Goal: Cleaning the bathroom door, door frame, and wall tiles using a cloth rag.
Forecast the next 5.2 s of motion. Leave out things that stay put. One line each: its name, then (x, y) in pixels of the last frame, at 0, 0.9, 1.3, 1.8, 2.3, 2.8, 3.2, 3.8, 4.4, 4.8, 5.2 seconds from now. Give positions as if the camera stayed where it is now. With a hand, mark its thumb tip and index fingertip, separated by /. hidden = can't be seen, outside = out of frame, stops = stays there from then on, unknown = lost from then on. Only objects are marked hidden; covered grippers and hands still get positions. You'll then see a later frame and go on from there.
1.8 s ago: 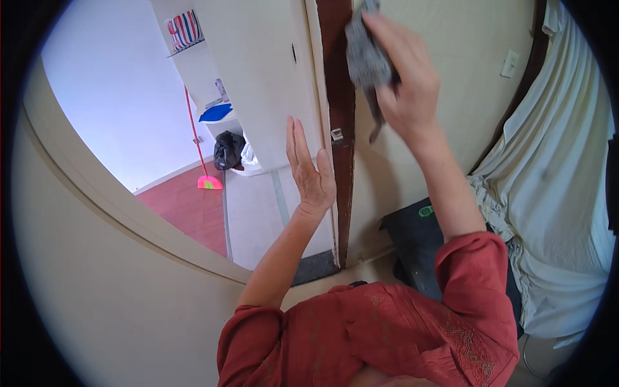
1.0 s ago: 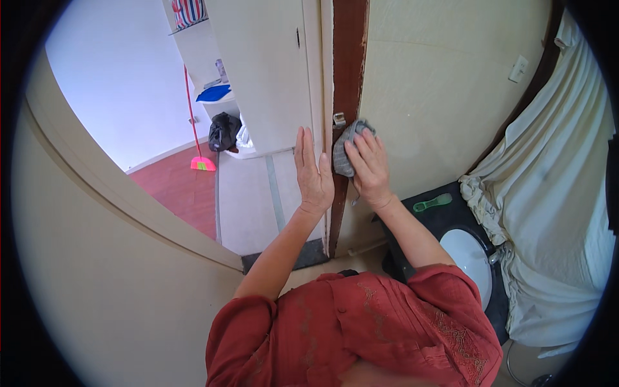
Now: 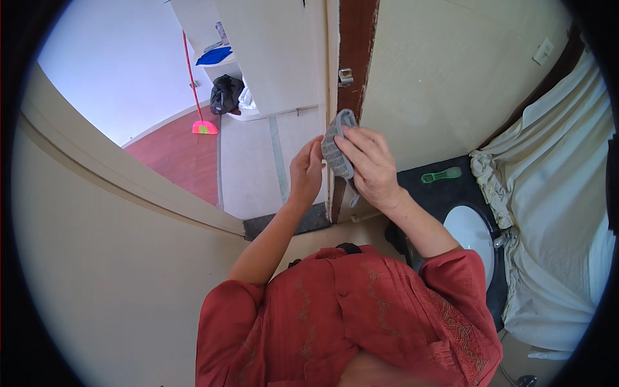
gray cloth rag: (339, 145) (343, 56) (332, 126) (336, 131) (324, 107) (331, 119) (330, 125) (321, 134) (334, 161) (336, 152) (335, 163)
left hand: (324, 152)/(316, 133) (340, 75)/(331, 46) (342, 142)/(331, 118) (339, 142)/(326, 120) (316, 117)/(313, 107) (333, 126)/(326, 112) (334, 129)/(313, 139) (321, 142)/(313, 126) (337, 169)/(335, 159) (340, 158)/(340, 153) (333, 165)/(340, 166)
right hand: (352, 157)/(340, 138) outside outside outside stops

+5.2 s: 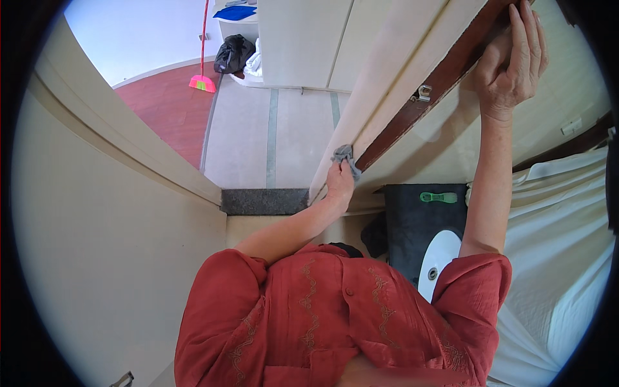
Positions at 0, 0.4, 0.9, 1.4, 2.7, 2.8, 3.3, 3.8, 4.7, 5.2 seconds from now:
gray cloth rag: (345, 160) (335, 173) (345, 162) (352, 164) (367, 161) (374, 149) (355, 178) (350, 181) (326, 195) (327, 199)
left hand: (343, 161)/(349, 163) (333, 166)/(333, 167) (344, 163)/(346, 159) (356, 172)/(348, 148) (355, 148)/(337, 117) (354, 145)/(334, 112) (365, 157)/(343, 119) (342, 158)/(336, 138) (353, 174)/(350, 145) (355, 174)/(338, 145)

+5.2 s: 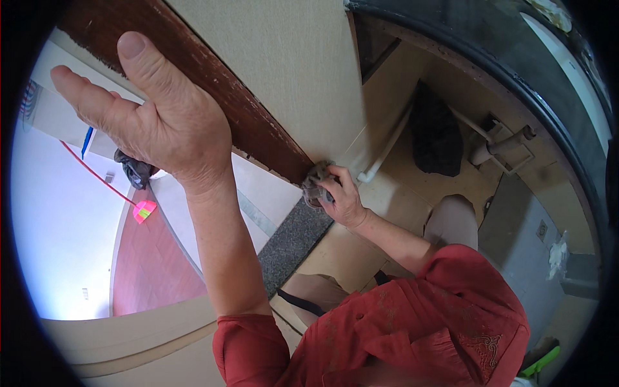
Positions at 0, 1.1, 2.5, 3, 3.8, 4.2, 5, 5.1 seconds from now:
gray cloth rag: (318, 184) (313, 183) (329, 114) (319, 122) (331, 55) (357, 137) (289, 187) (268, 171)
left hand: (145, 38)/(69, 74) (143, 22)/(81, 31) (144, 27)/(83, 34) unknown
right hand: (320, 193)/(317, 179) (306, 195)/(312, 176) (335, 142)/(335, 109) (313, 151)/(299, 140) (331, 96)/(311, 68) (345, 155)/(353, 128) (295, 198)/(277, 178) (259, 181)/(230, 166)

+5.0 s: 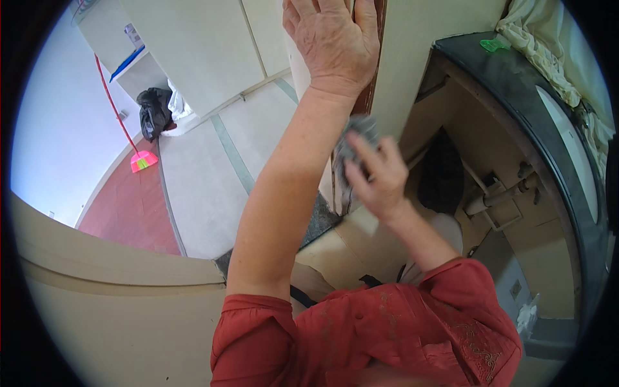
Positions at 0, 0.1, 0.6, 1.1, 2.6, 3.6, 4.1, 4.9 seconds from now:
gray cloth rag: (356, 147) (377, 111) (325, 52) (344, 128) (324, 168) (332, 150) (332, 184) (320, 236)
left hand: outside (345, 0)/outside (349, 82)/(326, 57) (338, 131)/(326, 112) (324, 174)/(321, 168) (344, 155)/(326, 141) (333, 182)/(333, 177) (317, 231)/(320, 230)
right hand: (352, 161)/(354, 134) (354, 122)/(366, 91) (363, 73)/(351, 46) (343, 2)/outside outside outside unknown

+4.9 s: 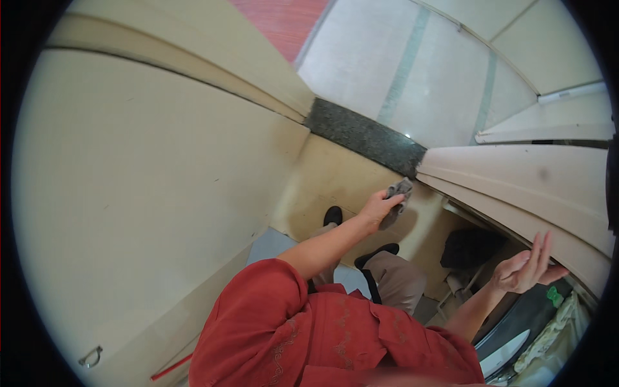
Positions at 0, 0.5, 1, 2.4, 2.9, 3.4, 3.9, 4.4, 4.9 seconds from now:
gray cloth rag: (398, 198) (323, 256) (169, 321) hidden hidden hidden hidden hidden hidden
left hand: (400, 196)/(401, 195) (306, 244)/(323, 239) (142, 320)/(148, 314) unknown
right hand: (533, 258)/(545, 237) (362, 299)/(382, 253) (219, 335)/(206, 319) unknown

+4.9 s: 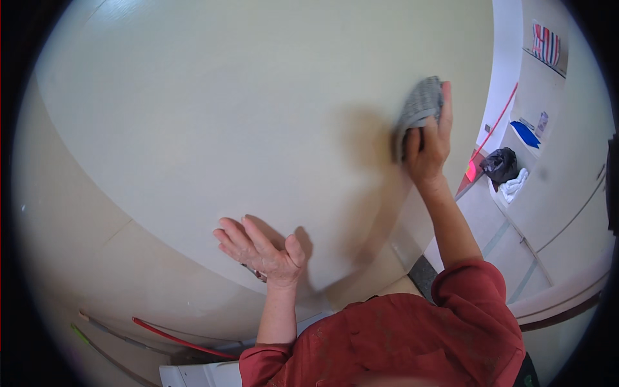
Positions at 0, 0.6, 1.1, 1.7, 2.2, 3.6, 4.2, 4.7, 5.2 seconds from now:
gray cloth rag: (419, 116) (441, 144) (422, 115) (290, 168) (211, 242) (260, 284) (328, 242) (420, 170) (446, 185)
left hand: (290, 235)/(239, 217) (284, 237)/(236, 217) (292, 234)/(245, 216) (273, 264)/(224, 238) (202, 297)/(174, 274) (199, 323)/(160, 293) (314, 270)/(275, 240) (317, 249)/(286, 225) (309, 250)/(281, 223)
right hand: (414, 123)/(420, 100) (435, 149)/(445, 132) (405, 125)/(420, 103) (285, 186)/(261, 168) (225, 261)/(200, 251) (269, 304)/(259, 297) (328, 260)/(312, 256) (410, 179)/(414, 165) (435, 188)/(445, 175)

